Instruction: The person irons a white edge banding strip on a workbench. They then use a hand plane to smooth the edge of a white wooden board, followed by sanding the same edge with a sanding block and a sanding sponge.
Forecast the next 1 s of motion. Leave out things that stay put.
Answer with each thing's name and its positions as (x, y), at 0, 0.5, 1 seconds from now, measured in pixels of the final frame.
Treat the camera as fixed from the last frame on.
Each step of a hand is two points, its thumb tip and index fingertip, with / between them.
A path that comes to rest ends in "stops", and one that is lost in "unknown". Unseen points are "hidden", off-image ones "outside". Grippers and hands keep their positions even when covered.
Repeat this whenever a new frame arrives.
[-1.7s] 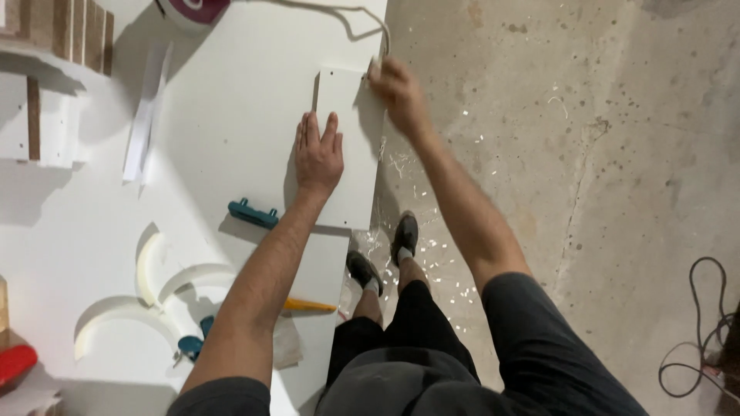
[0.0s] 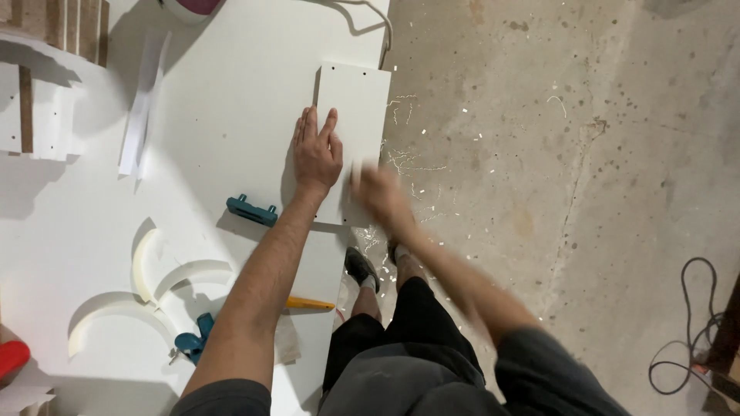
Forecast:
small pale sanding block: (357, 176) (357, 149) (362, 118)
right hand: (373, 171)/(364, 159) (367, 162)/(361, 148) (367, 133)/(362, 117)

